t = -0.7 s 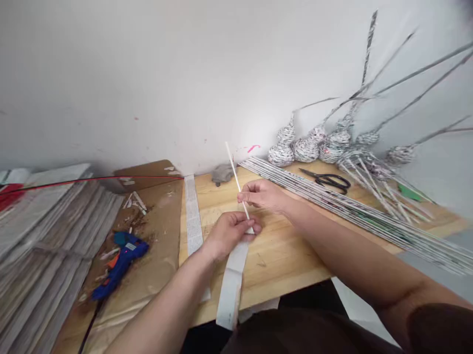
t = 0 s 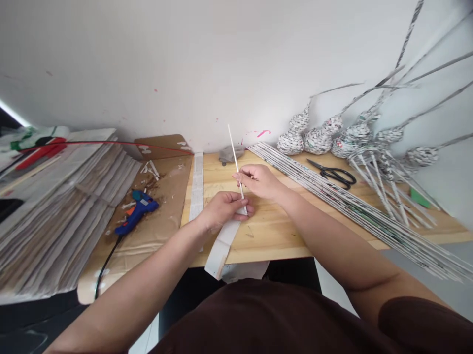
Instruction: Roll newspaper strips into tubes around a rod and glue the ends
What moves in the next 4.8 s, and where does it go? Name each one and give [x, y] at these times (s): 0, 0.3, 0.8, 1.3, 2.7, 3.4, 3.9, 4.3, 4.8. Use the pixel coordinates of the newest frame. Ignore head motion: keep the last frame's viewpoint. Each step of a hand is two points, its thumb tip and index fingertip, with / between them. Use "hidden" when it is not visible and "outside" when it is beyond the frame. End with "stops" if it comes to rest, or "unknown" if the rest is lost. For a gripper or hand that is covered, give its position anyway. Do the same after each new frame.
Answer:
newspaper strip rolled into a thin white tube: [241, 187] [235, 185] [233, 189] [230, 187] [233, 183] [227, 180] [229, 178] [228, 177] [233, 176]
left hand: [251, 201]/[254, 205] [250, 206]/[253, 206] [252, 216]/[255, 213] [249, 214]/[251, 214] [248, 214]/[251, 216] [242, 211]/[247, 213] [245, 214]/[248, 215] [245, 215]/[248, 216] [249, 217]/[251, 217]
right hand: [234, 176]/[239, 187] [232, 187]/[230, 193] [228, 194]/[239, 194] [228, 200]/[235, 201] [228, 191]/[239, 196] [226, 185]/[228, 197] [226, 197]/[234, 198] [228, 193]/[229, 198] [230, 188]/[233, 192]

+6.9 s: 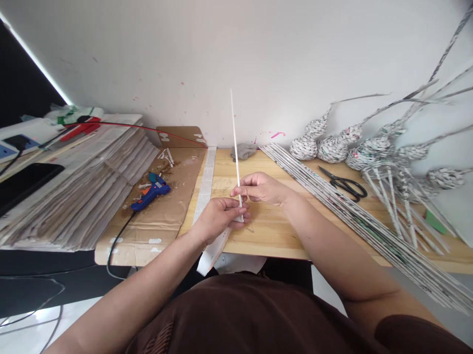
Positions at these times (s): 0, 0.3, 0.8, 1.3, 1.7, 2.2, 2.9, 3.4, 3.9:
newspaper strip rolled into a thin white tube: [237, 165] [237, 166] [236, 165] [235, 164] [190, 148] [193, 149] [209, 151] [228, 155] [232, 152]
left hand: [249, 209]/[249, 209] [249, 209]/[250, 213] [250, 210]/[250, 214] [250, 209]/[252, 212] [228, 184]/[230, 186] [226, 183]/[230, 183] [236, 190]/[239, 192] [249, 206]/[247, 210] [248, 206]/[250, 207]
right hand: [235, 190]/[234, 195] [236, 189]/[235, 195] [235, 189]/[236, 195] [235, 192]/[238, 195] [231, 197]/[230, 192] [231, 190]/[231, 195] [237, 181]/[226, 183] [235, 188]/[230, 193] [235, 186]/[242, 191]

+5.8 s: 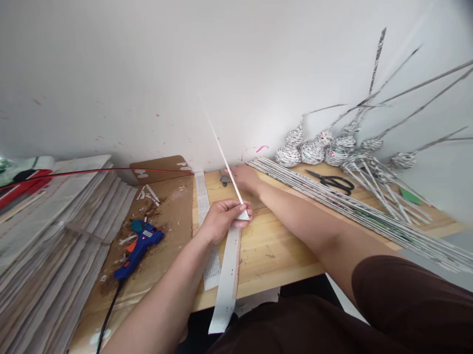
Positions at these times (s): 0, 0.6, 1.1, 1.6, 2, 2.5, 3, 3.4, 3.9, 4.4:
newspaper strip rolled into a thin white tube: [228, 167] [235, 172] [236, 171] [241, 170] [239, 170] [239, 171] [239, 168] [239, 166] stops
left hand: [248, 206]/[251, 205] [253, 212]/[254, 211] [254, 213]/[255, 212] [254, 212]/[255, 213] [255, 213]/[256, 213] [255, 213]/[257, 213] [255, 212]/[256, 211] [255, 213]/[257, 213] stops
right hand: [227, 173]/[227, 173] [238, 201]/[240, 204] [241, 198]/[245, 201] [243, 196]/[241, 200] [243, 199]/[241, 203] [243, 199]/[247, 201] [244, 200]/[246, 199] [243, 199]/[245, 200] [244, 205]/[248, 206] [245, 202]/[248, 202]

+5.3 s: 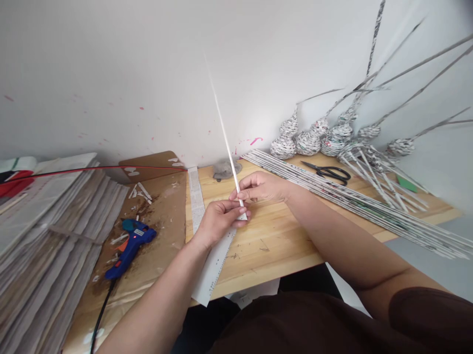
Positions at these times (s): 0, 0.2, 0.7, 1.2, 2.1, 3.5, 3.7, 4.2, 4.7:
newspaper strip rolled into a thin white tube: [228, 151] [226, 152] [224, 148] [226, 145] [227, 141] [226, 141] [235, 135] [250, 123] [248, 118]
left hand: [249, 209]/[251, 210] [250, 210]/[253, 212] [249, 207]/[252, 209] [250, 211]/[253, 212] [250, 211]/[251, 215] [250, 210]/[251, 211] [247, 208]/[246, 205] [238, 200]/[235, 196] [234, 171]/[231, 158]
right hand: [237, 197]/[234, 200] [237, 198]/[239, 201] [235, 195]/[236, 199] [236, 191]/[237, 195] [237, 196]/[238, 198] [237, 198]/[240, 203] [238, 202]/[238, 197] [240, 191]/[242, 183] [243, 195]/[243, 189]

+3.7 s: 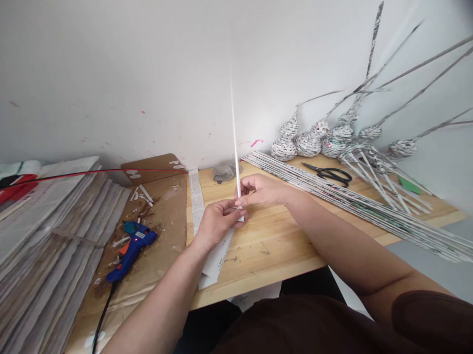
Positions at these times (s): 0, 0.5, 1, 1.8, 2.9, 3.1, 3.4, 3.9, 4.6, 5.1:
newspaper strip rolled into a thin white tube: [235, 138] [249, 126] [248, 121] [291, 128] [297, 185] [292, 179] [287, 201] [295, 216] [277, 209] [273, 222]
left hand: [247, 211]/[246, 208] [239, 203]/[236, 199] [235, 173]/[231, 160] [234, 170]/[244, 187] [201, 176]/[201, 175] [202, 177]/[201, 176] [204, 177]/[203, 178] [216, 179]/[212, 182] [207, 176]/[207, 179] [206, 176]/[208, 179]
right hand: [238, 205]/[238, 200] [240, 194]/[242, 186] [243, 197]/[244, 192] [244, 170]/[245, 167] [217, 208]/[220, 213] [231, 189]/[229, 182] [234, 189]/[238, 197] [227, 194]/[231, 200] [229, 196]/[234, 202] [236, 197]/[233, 208]

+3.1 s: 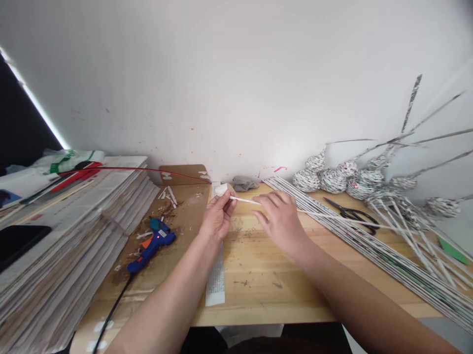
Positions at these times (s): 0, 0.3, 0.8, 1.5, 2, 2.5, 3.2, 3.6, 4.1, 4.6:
newspaper strip rolled into a thin white tube: [318, 214] [309, 236] [317, 253] [297, 241] [292, 255] [290, 252] [289, 261] [288, 259] [293, 268] [295, 266]
left hand: [229, 193]/[228, 192] [230, 193]/[229, 194] [241, 198]/[237, 200] [234, 193]/[233, 196] [233, 193]/[234, 196] [233, 193]/[232, 196] [235, 195]/[234, 198] [236, 196]/[236, 199] [238, 198]/[238, 200] [240, 200]/[241, 200]
right hand: [255, 210]/[253, 203] [257, 211]/[258, 219] [250, 214]/[252, 221] [251, 217]/[254, 223] [259, 219]/[253, 229] [253, 228]/[256, 229] [253, 226]/[256, 229] [246, 218]/[244, 224] [243, 216]/[244, 227] [247, 224]/[251, 224]

